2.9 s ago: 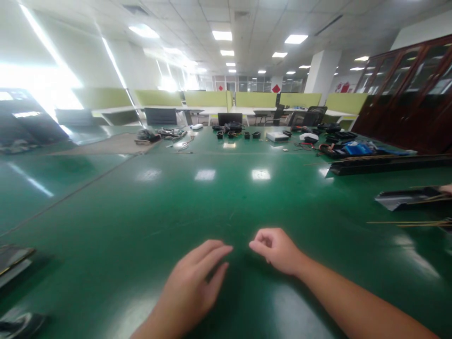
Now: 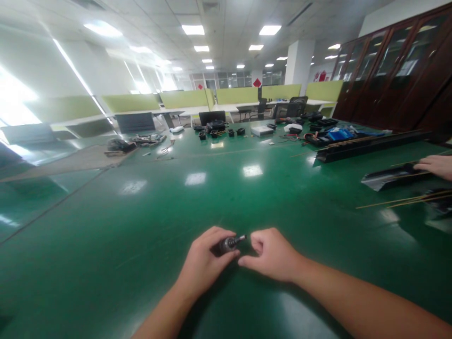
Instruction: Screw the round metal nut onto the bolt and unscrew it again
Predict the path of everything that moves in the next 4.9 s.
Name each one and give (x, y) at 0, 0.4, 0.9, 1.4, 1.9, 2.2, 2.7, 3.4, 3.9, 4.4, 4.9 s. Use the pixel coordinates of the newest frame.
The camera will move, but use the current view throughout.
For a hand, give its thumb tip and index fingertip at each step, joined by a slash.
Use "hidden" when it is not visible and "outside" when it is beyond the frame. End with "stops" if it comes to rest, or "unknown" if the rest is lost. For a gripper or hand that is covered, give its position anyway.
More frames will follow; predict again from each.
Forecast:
metal bolt with thick cylindrical head: (230, 243) (231, 247) (234, 251) (233, 250) (234, 248) (234, 247) (235, 250) (236, 252) (234, 251) (232, 248) (229, 245)
small round metal nut: hidden hidden hidden hidden (246, 252) (256, 243) (251, 248) (249, 248) (248, 248) (248, 245) (250, 242)
right hand: (241, 264)/(262, 257) (242, 273)/(262, 268) (241, 275)/(251, 272) (241, 273)/(250, 272) (243, 269)/(248, 266) (248, 258)/(245, 247) (248, 256)/(243, 249) (247, 256)/(244, 252) (247, 256)/(244, 253) (245, 254)/(245, 250) (247, 249)/(247, 245)

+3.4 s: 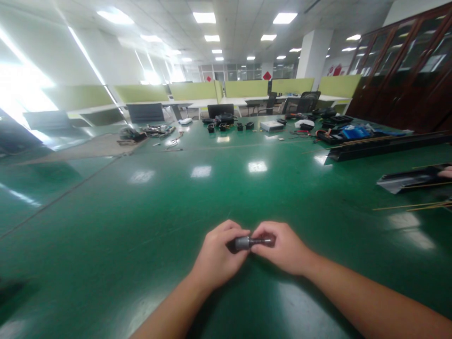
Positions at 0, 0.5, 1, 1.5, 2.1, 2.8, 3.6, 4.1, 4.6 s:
metal bolt with thick cylindrical head: (247, 243) (245, 242) (243, 240) (241, 236) (240, 235) (236, 230) hidden hidden outside
small round metal nut: (257, 241) (257, 240) (256, 238) (258, 235) (261, 233) (267, 230) (258, 242) (257, 245) (254, 250)
left hand: (247, 246)/(253, 237) (245, 245)/(251, 236) (242, 243)/(249, 233) (239, 239)/(246, 229) (238, 237)/(244, 228) (237, 232)/(239, 223) unknown
right hand: (255, 249)/(252, 245) (255, 249)/(252, 245) (253, 246)/(253, 242) (256, 241)/(256, 238) (258, 238)/(259, 238) (260, 236)/(264, 235) (254, 249)/(256, 244) (252, 254)/(255, 248) (248, 260)/(251, 255)

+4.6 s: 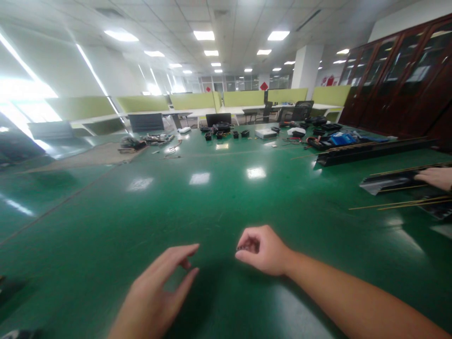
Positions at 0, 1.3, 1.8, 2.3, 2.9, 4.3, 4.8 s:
metal bolt with thick cylindrical head: (11, 334) hidden hidden (135, 254) (237, 236) (236, 229) (236, 231)
right hand: (236, 257)/(240, 253) (234, 277)/(236, 271) (234, 279)/(237, 272) (235, 276)/(237, 270) (250, 235)/(244, 225) (244, 230)/(240, 222) (242, 242)/(240, 221)

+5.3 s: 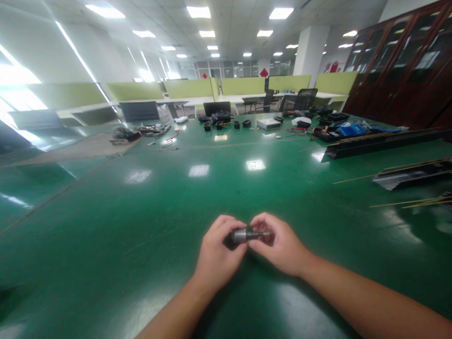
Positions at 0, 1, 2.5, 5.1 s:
metal bolt with thick cylindrical head: (244, 235) (244, 236) (238, 235) (234, 231)
right hand: (253, 244)/(251, 230) (252, 244)/(247, 234) (252, 242)/(248, 233) (251, 234)/(248, 225)

